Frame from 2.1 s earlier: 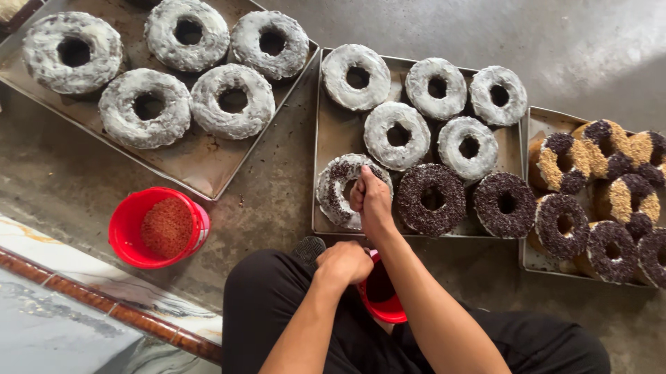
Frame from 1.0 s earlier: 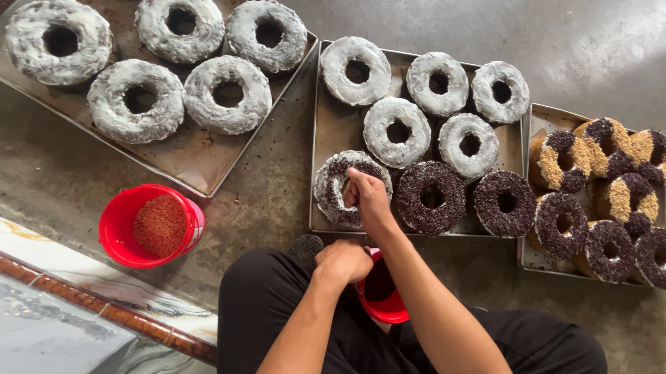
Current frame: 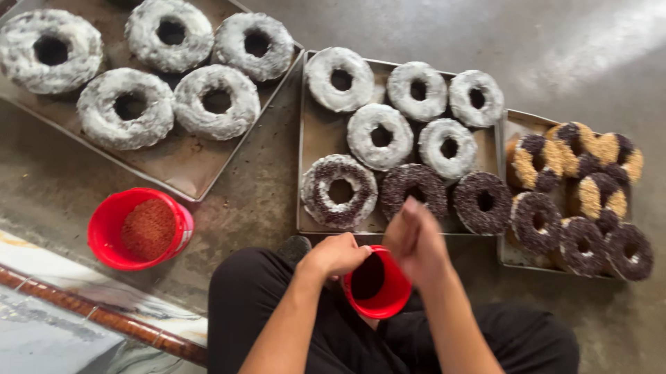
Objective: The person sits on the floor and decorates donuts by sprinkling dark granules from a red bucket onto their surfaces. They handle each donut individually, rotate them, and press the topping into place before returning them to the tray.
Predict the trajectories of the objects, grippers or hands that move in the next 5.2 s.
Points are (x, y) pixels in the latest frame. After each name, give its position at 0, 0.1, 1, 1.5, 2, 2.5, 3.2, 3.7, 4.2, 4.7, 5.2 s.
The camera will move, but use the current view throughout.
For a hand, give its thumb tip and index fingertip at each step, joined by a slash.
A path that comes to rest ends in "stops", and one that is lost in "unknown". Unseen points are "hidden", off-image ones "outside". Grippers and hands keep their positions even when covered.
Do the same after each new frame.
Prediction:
red bucket of dark chocolate sprinkles: (377, 282) (370, 282) (369, 293) stops
left hand: (368, 250)/(352, 263) (364, 255)/(353, 257) (318, 234)/(286, 217) (315, 238)/(306, 232) (300, 203)/(257, 176) (251, 168)/(248, 163) (256, 166)/(261, 168) (260, 170)/(264, 172) (261, 171)/(265, 173) (263, 170)/(268, 172) (264, 169)/(271, 171)
right hand: (409, 202)/(417, 228) (386, 253)/(392, 271) (345, 277)/(343, 277) (343, 272)/(343, 275) (369, 256)/(375, 278) (356, 160)/(355, 178) (351, 130)/(350, 148) (385, 135)/(383, 154) (380, 171)/(378, 190) (337, 166)/(338, 185) (337, 138)/(337, 158)

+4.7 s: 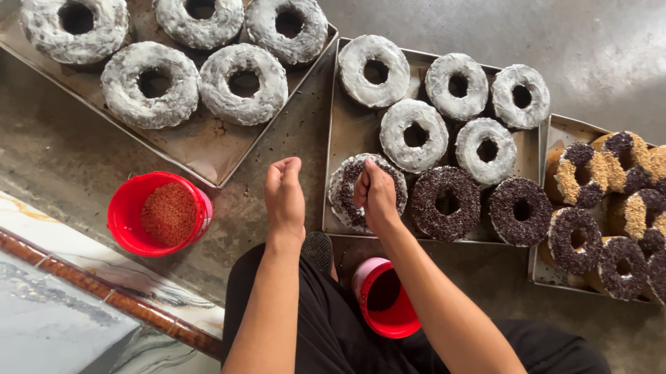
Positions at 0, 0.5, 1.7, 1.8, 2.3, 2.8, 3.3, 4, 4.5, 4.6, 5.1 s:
right hand: (370, 160)/(369, 181) (372, 130)/(370, 151) (421, 137)/(418, 159) (413, 132)/(411, 153) (369, 131)/(377, 157) (394, 255)/(395, 267) (369, 285)/(372, 278) (391, 271)/(395, 291) (446, 149)/(437, 164) (442, 143)/(433, 157) (408, 126)/(403, 144)

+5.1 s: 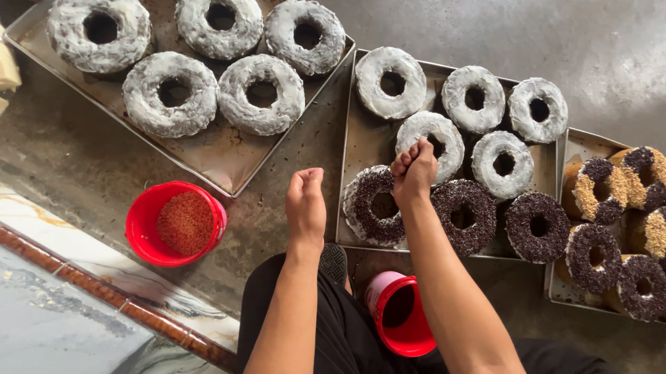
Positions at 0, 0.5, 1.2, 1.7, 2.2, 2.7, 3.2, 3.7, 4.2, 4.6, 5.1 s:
left hand: (315, 170)/(321, 173) (315, 171)/(320, 173) (316, 173)/(322, 174) (315, 172)/(321, 174) (316, 171)/(319, 172) (322, 183)/(319, 182) (330, 213)/(318, 193) (341, 171)/(337, 166) (365, 190)/(351, 163) (357, 175)/(345, 159) (357, 173)/(346, 159)
right hand: (423, 138)/(417, 156) (388, 169)/(385, 188) (435, 185)/(430, 203) (447, 160)/(441, 178) (447, 261)/(451, 292) (383, 305)/(379, 300) (381, 308)/(375, 297) (399, 318)/(393, 305) (378, 210)/(402, 179) (358, 199)/(381, 168) (375, 209)/(403, 178)

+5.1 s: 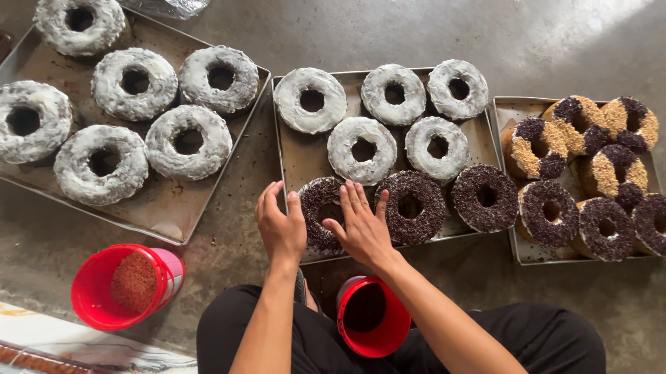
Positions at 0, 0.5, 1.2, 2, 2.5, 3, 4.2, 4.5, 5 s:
left hand: (292, 194)/(281, 183) (284, 192)/(276, 182) (272, 190)/(268, 181) (267, 189)/(265, 181) stops
right hand: (326, 222)/(347, 186) (329, 224)/(351, 188) (302, 223)/(311, 185) (307, 235)/(322, 194) (302, 259)/(304, 214) (303, 242)/(304, 201) (340, 244)/(359, 202) (327, 231)/(348, 190) (317, 271)/(302, 234)

